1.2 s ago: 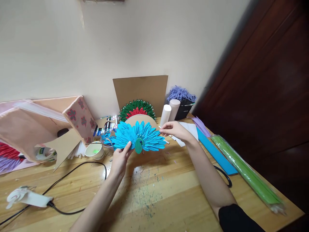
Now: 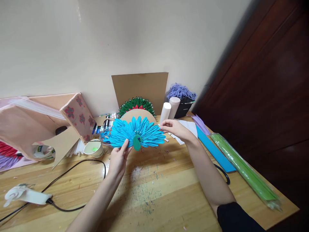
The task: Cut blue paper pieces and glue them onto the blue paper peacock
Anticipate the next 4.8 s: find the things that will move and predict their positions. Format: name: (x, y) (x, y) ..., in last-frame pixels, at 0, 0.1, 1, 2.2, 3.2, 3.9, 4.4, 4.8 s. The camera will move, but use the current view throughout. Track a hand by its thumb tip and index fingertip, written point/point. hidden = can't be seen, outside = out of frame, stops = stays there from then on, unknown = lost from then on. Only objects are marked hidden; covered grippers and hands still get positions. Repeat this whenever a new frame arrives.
blue paper peacock: (138, 131) (138, 131) (137, 131) (137, 132) (135, 131) (136, 131) (139, 142) (139, 158)
left hand: (129, 140)/(127, 140) (129, 140)/(128, 140) (127, 139)/(126, 140) (128, 140)/(127, 140) (126, 140)/(126, 139) (128, 141)/(127, 140) (130, 148)/(129, 146) (131, 165)/(132, 162)
right hand: (158, 128)/(160, 129) (159, 127)/(160, 128) (159, 133)/(162, 132) (160, 135)/(163, 136) (160, 132)/(159, 133) (161, 129)/(160, 131) (170, 119)/(170, 124) (181, 127)/(181, 131)

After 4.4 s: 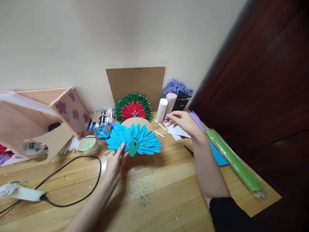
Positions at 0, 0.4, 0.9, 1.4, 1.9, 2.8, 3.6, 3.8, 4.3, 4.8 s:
blue paper peacock: (135, 138) (134, 153) (118, 166) stops
blue crepe paper sheet: (218, 155) (218, 155) (218, 155) (214, 134) (241, 126) (191, 138) (192, 141) (176, 147) (160, 166) (159, 197)
black scissors: (191, 152) (191, 152) (191, 152) (191, 152) (191, 152) (191, 152) (191, 152) (191, 152) (203, 165) outside
left hand: (126, 144)/(124, 142) (127, 160)/(128, 157) (139, 157)/(145, 162) (186, 133)/(192, 142) (198, 139)/(195, 136) (173, 134)/(173, 141) (155, 126)/(151, 127) (145, 134)/(139, 132) (137, 149)/(133, 148) (139, 154)/(137, 150)
right hand: (166, 115)/(166, 120) (177, 123)/(177, 127) (185, 140)/(183, 140) (202, 142)/(206, 136) (202, 136)/(202, 129) (184, 139)/(176, 138) (183, 140)/(176, 140) (175, 140)/(172, 138) (205, 168)/(203, 164) (193, 194)/(183, 219)

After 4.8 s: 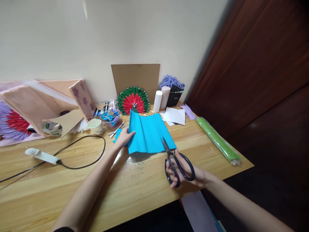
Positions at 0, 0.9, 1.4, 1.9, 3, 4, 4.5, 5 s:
blue crepe paper sheet: (148, 134) (151, 139) (149, 140) hidden (146, 132) (146, 132) (146, 130) (144, 130)
black scissors: (174, 161) (173, 179) (175, 180) (171, 177) (164, 162) (164, 164) (160, 154) (157, 152)
left hand: (137, 131)/(135, 130) (138, 132)/(133, 132) (130, 133)/(135, 135) unknown
right hand: (176, 149)/(168, 167) (167, 152)/(163, 167) (174, 147)/(163, 169) (171, 145)/(160, 164) (169, 137)/(156, 156) (165, 138)/(156, 155) (161, 134)/(154, 149) (158, 131)/(154, 144)

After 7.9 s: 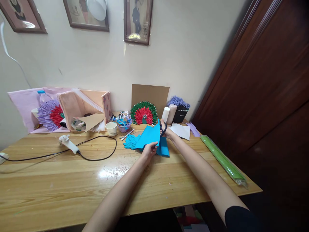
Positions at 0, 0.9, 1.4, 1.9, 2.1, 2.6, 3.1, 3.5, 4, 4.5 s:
blue crepe paper sheet: (150, 136) (146, 136) (156, 139) (177, 153) (175, 154) (175, 153) (174, 158) (176, 160) (173, 149) (169, 149)
folded blue crepe paper strip: (164, 146) (162, 140) (192, 144) (208, 156) (210, 152) stops
black scissors: (162, 129) (166, 134) (198, 139) (207, 145) (194, 143) (185, 142) (184, 141) (181, 144) (187, 138) (184, 140)
left hand: (158, 141)/(157, 144) (154, 140)/(152, 145) (170, 146)/(167, 148) (198, 156)/(198, 166) (212, 172)/(215, 184) (174, 144)/(170, 143) (171, 143)/(170, 145) (178, 149)/(175, 146) (174, 134)/(171, 141) (171, 135)/(169, 137)
right hand: (161, 118)/(160, 128) (159, 137)/(164, 134) (192, 145)/(196, 142) (204, 147)/(208, 147) (191, 143)/(193, 148) (178, 144)/(183, 147) (178, 145)/(182, 145) (176, 147)/(182, 147) (180, 139)/(183, 140) (177, 138)/(179, 142)

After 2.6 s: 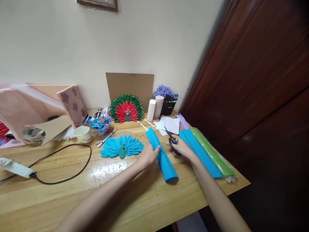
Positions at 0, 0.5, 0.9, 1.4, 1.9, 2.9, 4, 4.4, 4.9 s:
blue paper peacock: (123, 146) (123, 146) (123, 146) (123, 146) (123, 146) (123, 146) (133, 126) (129, 117) (129, 115)
blue crepe paper sheet: (162, 155) (162, 160) (164, 162) (159, 151) (154, 153) (142, 166) (116, 184) (121, 173) (125, 156)
black scissors: (172, 142) (171, 142) (169, 145) (174, 140) (170, 143) (174, 147) (176, 150) stops
left hand: (160, 147)/(155, 146) (157, 145)/(156, 147) (164, 151)/(161, 148) (159, 135)/(156, 144) (156, 137)/(153, 140) (142, 140)/(141, 145) (112, 161)/(113, 167) (123, 151)/(123, 154) (128, 161)/(132, 151)
right hand: (165, 144)/(171, 147) (165, 146)/(170, 145) (163, 148)/(169, 147) (165, 141)/(169, 141) (162, 141)/(166, 143) (169, 145)/(171, 142) (140, 116)/(142, 118) (137, 110)/(138, 112) (137, 107)/(137, 108)

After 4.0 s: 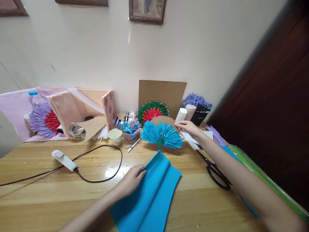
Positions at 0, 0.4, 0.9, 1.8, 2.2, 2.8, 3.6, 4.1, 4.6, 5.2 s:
blue paper peacock: (162, 133) (157, 123) (157, 121) (155, 125) stops
blue crepe paper sheet: (149, 195) (152, 184) (157, 165) stops
blue and black pen: hidden hidden hidden hidden (115, 124) (146, 114) (202, 168) (207, 165) (204, 166) (204, 167)
left hand: (147, 169)/(147, 176) (155, 160)/(154, 162) (164, 173)/(167, 161) (158, 189)/(161, 165) (156, 181)/(161, 167) (158, 185)/(160, 164) (181, 178)/(176, 185) (182, 180)/(188, 180) (181, 183)/(187, 185) (181, 183)/(187, 187)
right hand: (174, 124)/(174, 126) (168, 117)/(167, 118) (167, 114)/(166, 115) (121, 118)/(123, 117) (112, 122)/(113, 119) (158, 109)/(155, 110) (188, 163)/(185, 167) (190, 163)/(188, 164) (186, 161)/(191, 167) (186, 163)/(192, 170)

